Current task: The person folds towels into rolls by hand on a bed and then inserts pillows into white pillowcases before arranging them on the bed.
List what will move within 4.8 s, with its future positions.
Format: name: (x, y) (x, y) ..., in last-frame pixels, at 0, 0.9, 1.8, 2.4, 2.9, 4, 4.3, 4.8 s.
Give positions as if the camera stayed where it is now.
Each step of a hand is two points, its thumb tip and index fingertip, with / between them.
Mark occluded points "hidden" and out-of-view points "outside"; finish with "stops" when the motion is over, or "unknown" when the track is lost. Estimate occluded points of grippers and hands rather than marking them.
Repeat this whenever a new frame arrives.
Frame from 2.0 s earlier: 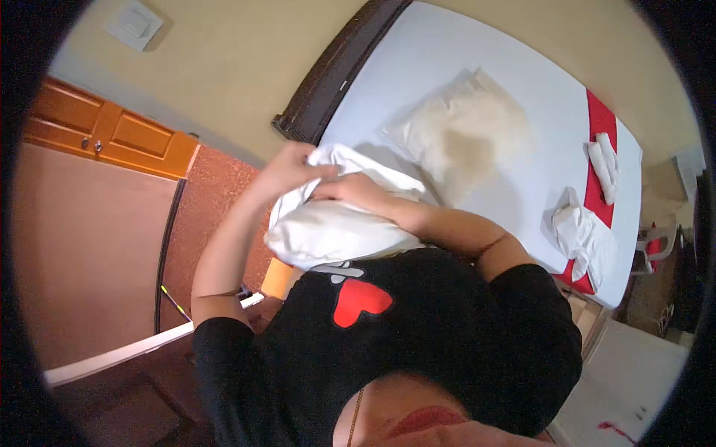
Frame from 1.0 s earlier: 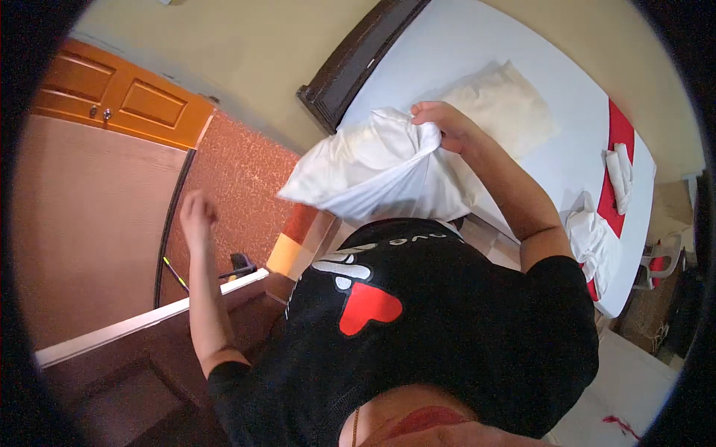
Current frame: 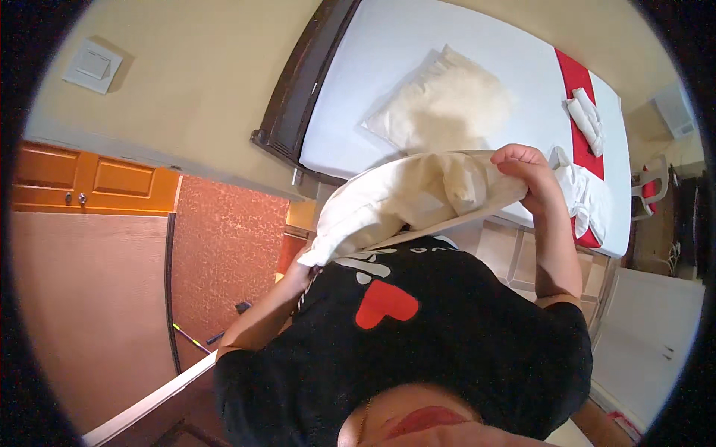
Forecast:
pillow in white pillowcase: (408, 201) (289, 42) (427, 129) (446, 31) (429, 98) outside (434, 19) (422, 16)

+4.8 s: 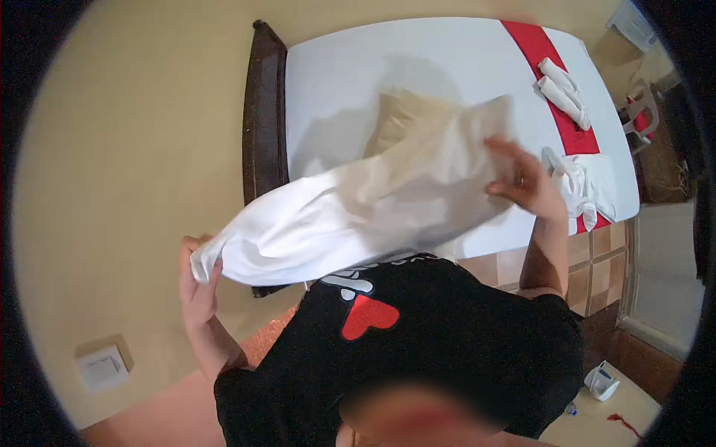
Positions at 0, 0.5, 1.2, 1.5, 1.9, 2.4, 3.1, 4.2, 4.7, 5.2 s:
pillow in white pillowcase: (364, 207) (372, 215) (281, 173) (288, 226) (296, 185) (295, 183) (293, 205) stops
white pillowcase: (574, 188) (574, 188) (574, 188) (574, 188) (574, 188) (574, 188) (574, 188) (508, 181) (453, 239) (466, 257)
left hand: (212, 268)/(199, 251) (251, 264)/(241, 220) (165, 180)/(169, 166) (225, 163)/(224, 172) (238, 123)/(237, 130) (280, 232)/(261, 224) (350, 209)/(348, 192) (513, 192)/(509, 179) (482, 232)/(481, 216) (489, 290)/(492, 268)
right hand: (507, 174)/(502, 153) (501, 233)/(490, 199) (390, 107)/(387, 117) (358, 192)/(359, 204) (432, 218)/(433, 221) (350, 241)/(353, 234) (458, 218)/(465, 228) (546, 239)/(539, 225) (511, 216)/(511, 201) (508, 241)/(509, 210)

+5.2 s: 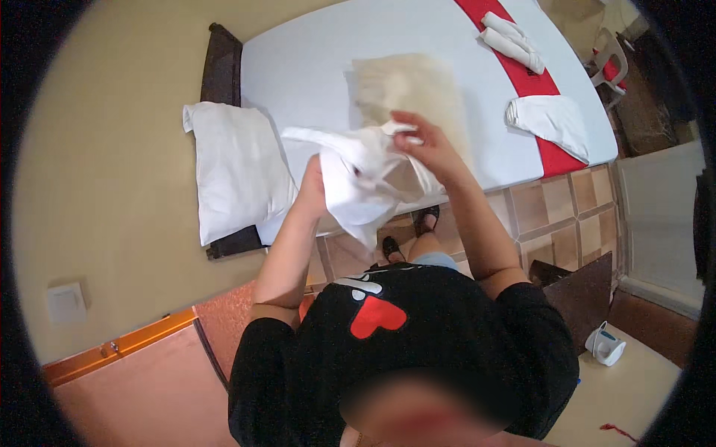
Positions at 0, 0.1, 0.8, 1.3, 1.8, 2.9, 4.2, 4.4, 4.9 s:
beige pillow: (412, 101) (412, 101) (412, 101) (412, 101) (412, 101) (412, 101) (412, 101) (416, 102) (421, 82)
white pillowcase: (364, 177) (381, 185) (359, 133) (350, 115) (367, 198) (325, 219) (321, 109) (335, 109) (325, 120)
left hand: (364, 189)/(364, 165) (372, 213)/(378, 190) (185, 180)/(185, 173) (163, 160)/(165, 147) (353, 131)/(345, 127) (226, 233)/(229, 214) (383, 99)/(376, 88) (375, 97)/(375, 95) (340, 127)/(334, 133)
right hand: (395, 144)/(395, 116) (387, 150)/(384, 108) (548, 44)/(550, 38) (563, 52)/(565, 56) (365, 127)/(355, 129) (406, 218)/(424, 208) (399, 101)/(388, 95) (434, 82)/(444, 73) (457, 76)/(460, 75)

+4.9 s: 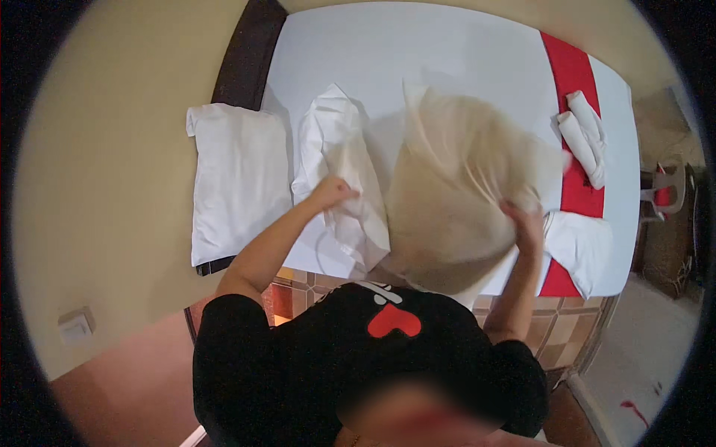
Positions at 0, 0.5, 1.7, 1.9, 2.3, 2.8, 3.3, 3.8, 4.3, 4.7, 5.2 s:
beige pillow: (464, 190) (444, 263) (432, 236) (461, 262) (492, 266) (482, 222) (470, 229) (464, 246) (436, 215) (427, 203) (390, 193)
white pillowcase: (341, 179) (323, 174) (494, 120) (567, 135) (583, 110) (540, 132) (532, 133) (521, 157) (462, 149) (441, 128) (425, 111)
left hand: (355, 195)/(348, 194) (345, 164)/(346, 173) (429, 228)/(462, 218) (426, 283)/(436, 288) (324, 27)/(334, 6) (347, 120)/(339, 101) (376, 170)/(378, 156) (518, 270)/(487, 249) (385, 236)/(384, 207) (433, 207)/(428, 197) (423, 146)/(427, 141)
right hand: (507, 207)/(512, 195) (504, 304)/(528, 276) (530, 176)/(569, 130) (644, 184)/(676, 143) (588, 201)/(621, 161) (519, 191)/(544, 157) (518, 187)/(545, 152) (497, 132)/(529, 91) (410, 225)/(401, 205) (467, 222)/(472, 221) (376, 201)/(387, 180)

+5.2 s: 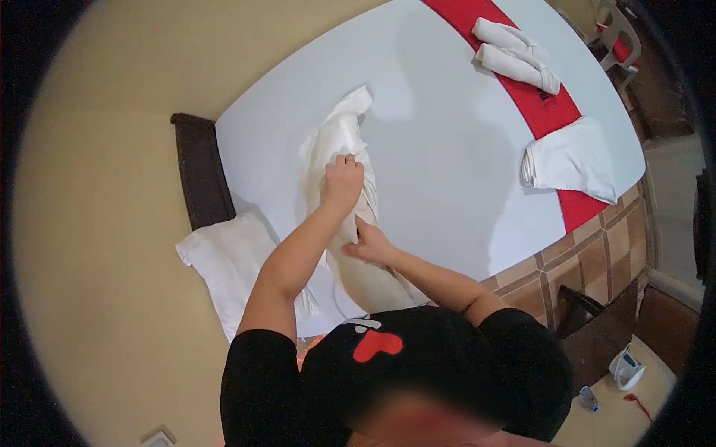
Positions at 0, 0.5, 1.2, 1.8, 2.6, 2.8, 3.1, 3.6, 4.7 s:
beige pillow: (358, 235) (337, 274) (359, 335) (379, 308) (268, 295) (262, 312) (207, 329) (215, 320) (326, 415)
white pillowcase: (339, 151) (347, 170) (334, 298) (331, 270) (298, 343) (295, 360) (216, 334) (215, 320) (324, 413)
left hand: (357, 180)/(358, 174) (303, 282)/(295, 280) (301, 313)/(292, 302) (327, 321)/(317, 305) (206, 317)/(209, 302) (204, 324)/(202, 309) (106, 321)/(102, 301) (69, 356)/(74, 345) (208, 386)/(199, 386)
right hand: (345, 250)/(347, 226) (298, 233)/(298, 209) (328, 321)/(330, 307) (414, 254)/(425, 240) (382, 261)/(378, 232) (343, 280)/(343, 236) unknown

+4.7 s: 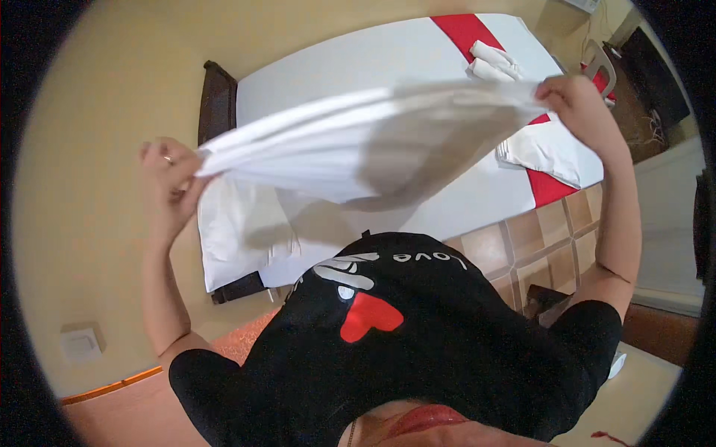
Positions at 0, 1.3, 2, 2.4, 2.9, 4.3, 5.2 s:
beige pillow: (369, 151) (351, 184) (243, 63) (230, 110) (232, 111) (238, 104) (238, 104)
white pillowcase: (369, 145) (351, 184) (243, 63) (230, 110) (232, 111) (238, 104) (238, 104)
folded white linen: (545, 152) (545, 152) (545, 152) (545, 152) (545, 152) (545, 152) (527, 146)
left hand: (212, 182)/(209, 168) (428, 194)/(415, 154) (190, 74)/(187, 73) (209, 143)/(203, 152) (212, 104)/(196, 114) (257, 145)/(244, 140) (522, 154)/(529, 141)
right hand: (549, 107)/(541, 101) (435, 148)/(425, 149) (441, 192)/(442, 190) (420, 185)/(424, 182) (414, 206)/(420, 203) (478, 226)/(483, 224) (560, 136)/(556, 130)

